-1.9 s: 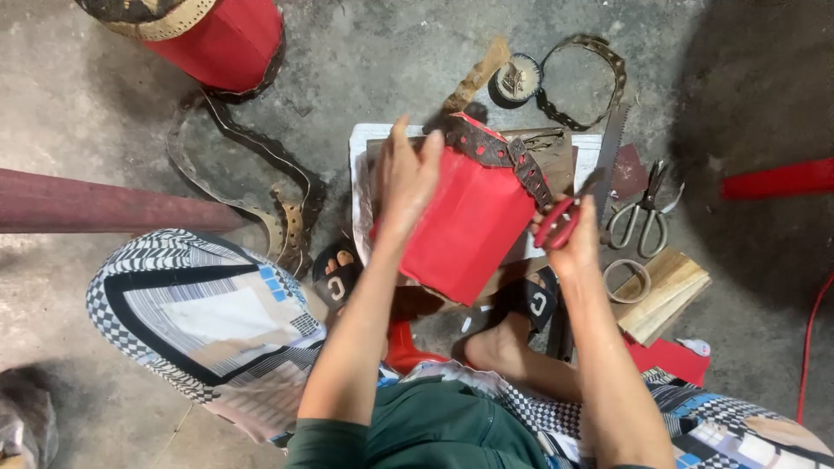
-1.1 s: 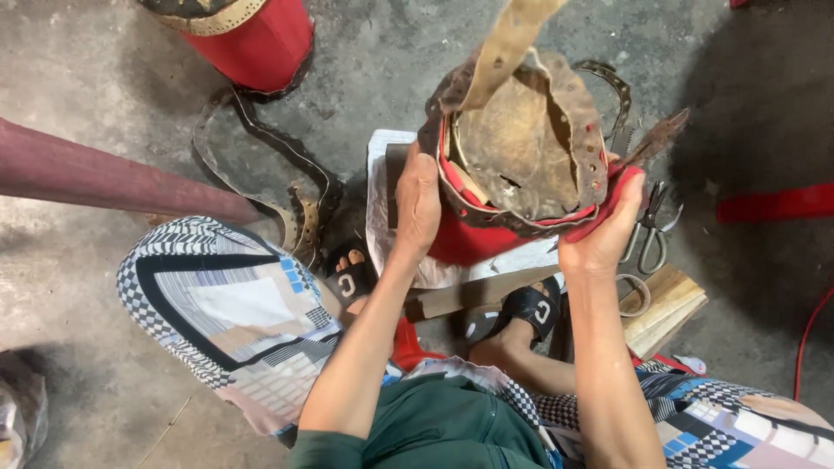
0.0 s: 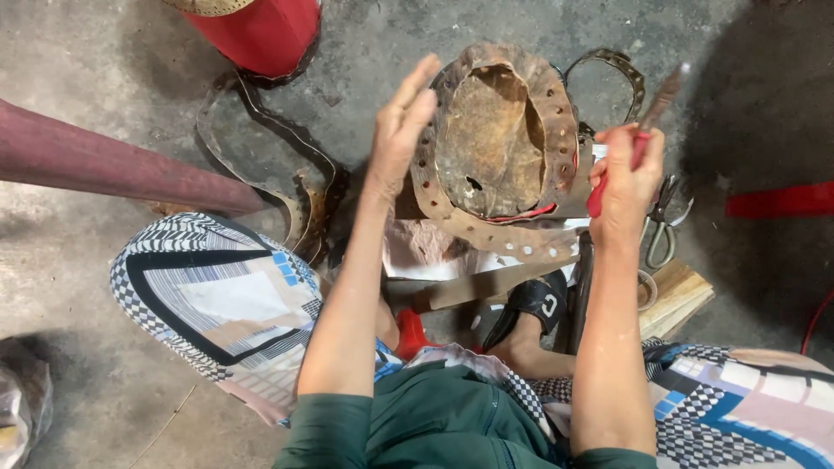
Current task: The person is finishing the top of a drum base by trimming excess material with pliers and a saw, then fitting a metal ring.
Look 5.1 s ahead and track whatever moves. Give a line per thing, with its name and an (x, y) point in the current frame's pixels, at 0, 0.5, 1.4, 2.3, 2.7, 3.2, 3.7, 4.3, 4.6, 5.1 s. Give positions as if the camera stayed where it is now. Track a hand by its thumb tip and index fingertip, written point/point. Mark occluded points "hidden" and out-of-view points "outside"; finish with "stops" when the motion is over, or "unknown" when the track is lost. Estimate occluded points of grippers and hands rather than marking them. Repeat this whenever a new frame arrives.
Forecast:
red drum with hide top and perforated leather trim: (495, 146) (495, 138) (497, 133) stops
red-handled pliers: (637, 141) (607, 129) (604, 133) (611, 159) (604, 158) (600, 159) (601, 161) (615, 164) (600, 164) (606, 161)
left hand: (434, 94)/(431, 53) (429, 101)/(436, 69) (499, 209)/(505, 169) (510, 224)/(522, 195) (479, 220)/(477, 177) (478, 212)/(472, 188) (480, 211)/(473, 184) (526, 212)/(541, 198) (522, 209)/(540, 195) (530, 214)/(542, 196)
right hand: (617, 127)/(624, 135) (567, 134)/(594, 131) (565, 138)/(589, 135) (571, 155)/(590, 149) (569, 160)/(591, 154) (568, 161)/(589, 156) (569, 161)/(588, 156) (590, 163)/(593, 156) (571, 166)/(579, 160) (568, 164)/(587, 154)

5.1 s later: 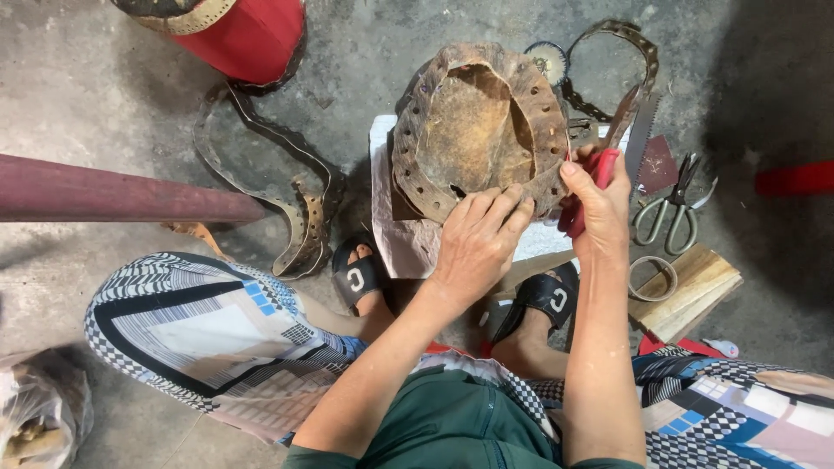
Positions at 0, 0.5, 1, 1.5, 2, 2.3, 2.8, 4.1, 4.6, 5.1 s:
red drum with hide top and perforated leather trim: (480, 132) (487, 142) (489, 146) (488, 151) (485, 142) stops
red-handled pliers: (603, 156) (602, 159) (605, 164) (598, 150) (597, 156) (594, 155) (595, 159) (584, 164) stops
left hand: (521, 220)/(530, 202) (521, 109)/(542, 47) (534, 91)/(525, 54) (532, 89)/(529, 51) (517, 261)/(529, 220) (528, 231)/(528, 191) (527, 233)/(524, 197) (426, 166)/(390, 133) (468, 232)/(460, 200) (496, 229)/(521, 209)
right hand: (561, 162)/(583, 149) (563, 165)/(585, 153) (568, 166)/(590, 153) (556, 161)/(582, 155) (546, 162)/(571, 156) (551, 164)/(571, 158) (545, 162)/(566, 153) (537, 170)/(567, 160) (540, 172)/(567, 162) (545, 171)/(567, 160)

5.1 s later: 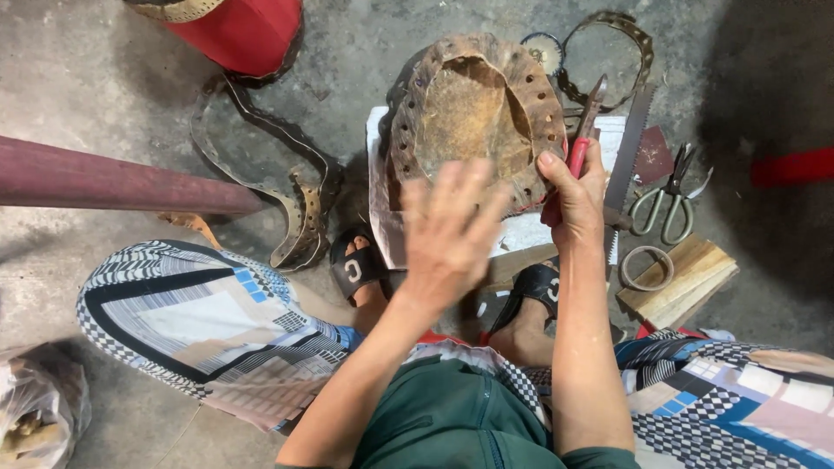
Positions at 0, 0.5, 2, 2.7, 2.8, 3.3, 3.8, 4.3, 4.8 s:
red drum with hide top and perforated leather trim: (477, 125) (478, 129) (478, 125) (478, 129) (477, 130) (477, 129) (478, 124) (473, 87) (474, 84)
red-handled pliers: (580, 145) (603, 158) (584, 162) (582, 167) (583, 167) (582, 165) (583, 151) (585, 89) (587, 85)
left hand: (490, 212)/(513, 188) (519, 213)/(538, 193) (425, 210)/(399, 196) (441, 219)/(409, 202) (454, 224)/(412, 202) (465, 224)/(412, 198) (431, 194)/(420, 199) (434, 140)/(420, 129) (442, 156)/(417, 133)
right hand: (539, 155)/(560, 144) (580, 153)/(586, 148) (555, 162)/(574, 153) (556, 163)/(572, 156) (557, 163)/(573, 158) (556, 163)/(573, 157) (553, 150)/(566, 144) (559, 84)/(571, 81) (565, 82)/(574, 76)

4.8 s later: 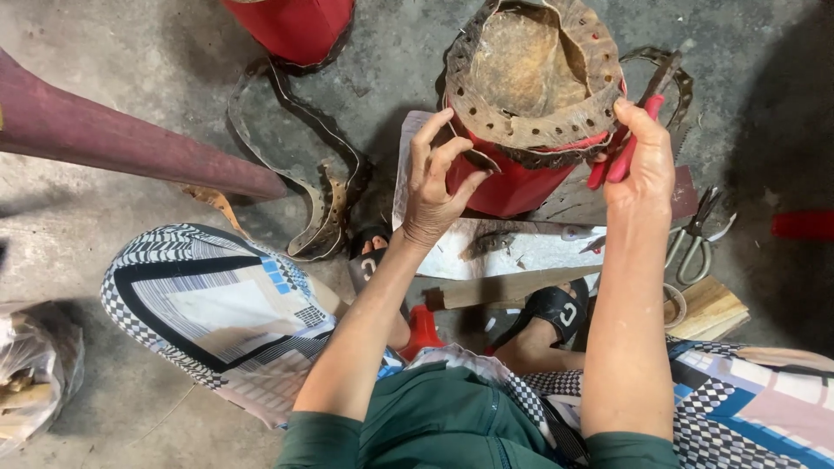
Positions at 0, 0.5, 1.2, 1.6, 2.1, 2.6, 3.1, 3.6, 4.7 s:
red drum with hide top and perforated leather trim: (530, 102) (530, 104) (528, 107) (531, 108) (531, 114) (531, 121) (532, 127) stops
red-handled pliers: (640, 117) (638, 118) (635, 131) (634, 136) (632, 144) (632, 151) (632, 164) (630, 164) hidden
left hand: (491, 168)/(470, 143) (487, 167)/(475, 146) (482, 176)/(470, 161) (483, 185)/(474, 169) (485, 194)/(482, 180) (481, 195)/(493, 183) (481, 200)/(507, 190) (482, 202)/(506, 195) (479, 205)/(503, 200)
right hand: (619, 111)/(627, 107) (616, 111)/(626, 107) (612, 128)/(622, 124) (614, 135)/(624, 132) (609, 138)/(623, 133) (606, 153)/(619, 145) (611, 164)/(616, 154) (611, 162)/(618, 155) (582, 200)/(602, 190)

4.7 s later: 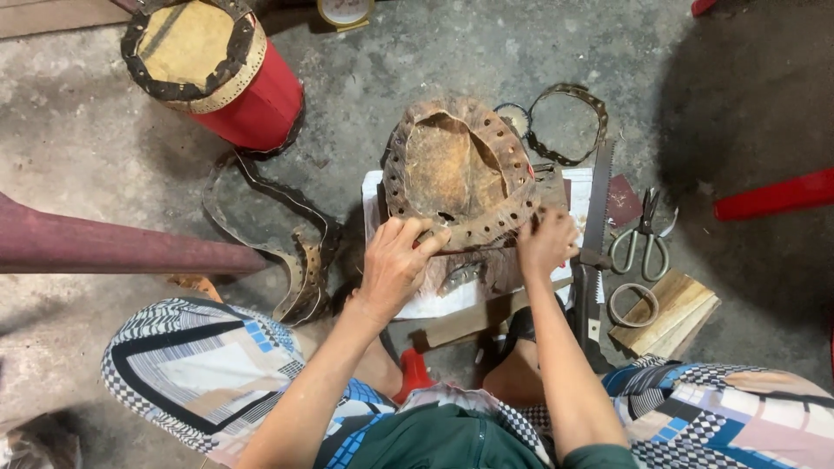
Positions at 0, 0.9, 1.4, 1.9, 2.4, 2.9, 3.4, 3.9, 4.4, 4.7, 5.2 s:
left hand: (427, 245)/(445, 237) (429, 244)/(444, 237) (442, 248)/(447, 237) (454, 252)/(451, 235) (453, 248)/(456, 233) (452, 249)/(453, 236) (450, 251)/(457, 238) (467, 231)/(469, 230) (368, 223)/(373, 217) (383, 215)/(375, 204) (392, 224)/(387, 212)
right hand: (530, 222)/(544, 211) (527, 197)/(537, 186) (528, 194)/(530, 184) (518, 198)/(537, 185) (547, 193)/(540, 189) (523, 195)/(540, 184) (513, 199)/(536, 187) (515, 203)/(545, 186) (515, 199)/(543, 185) stops

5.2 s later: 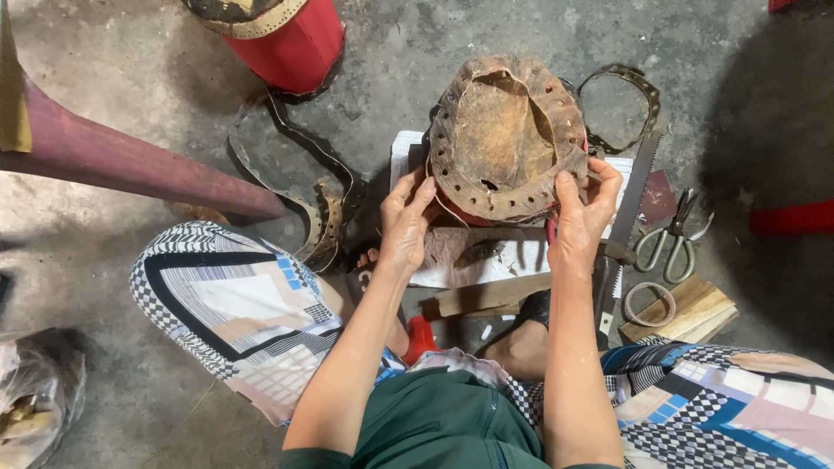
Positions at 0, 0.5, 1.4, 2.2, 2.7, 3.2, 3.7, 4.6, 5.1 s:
left hand: (428, 183)/(423, 171) (438, 184)/(431, 179) (459, 212)/(459, 186) (467, 207)/(471, 195) (464, 210)/(421, 162) (433, 196)/(424, 180) (447, 192)/(429, 173) (446, 195)/(433, 185) (447, 192)/(436, 180)
right hand: (559, 173)/(590, 162) (560, 172)/(590, 162) (559, 174)/(589, 160) (565, 193)/(572, 177) (494, 219)/(497, 200) stops

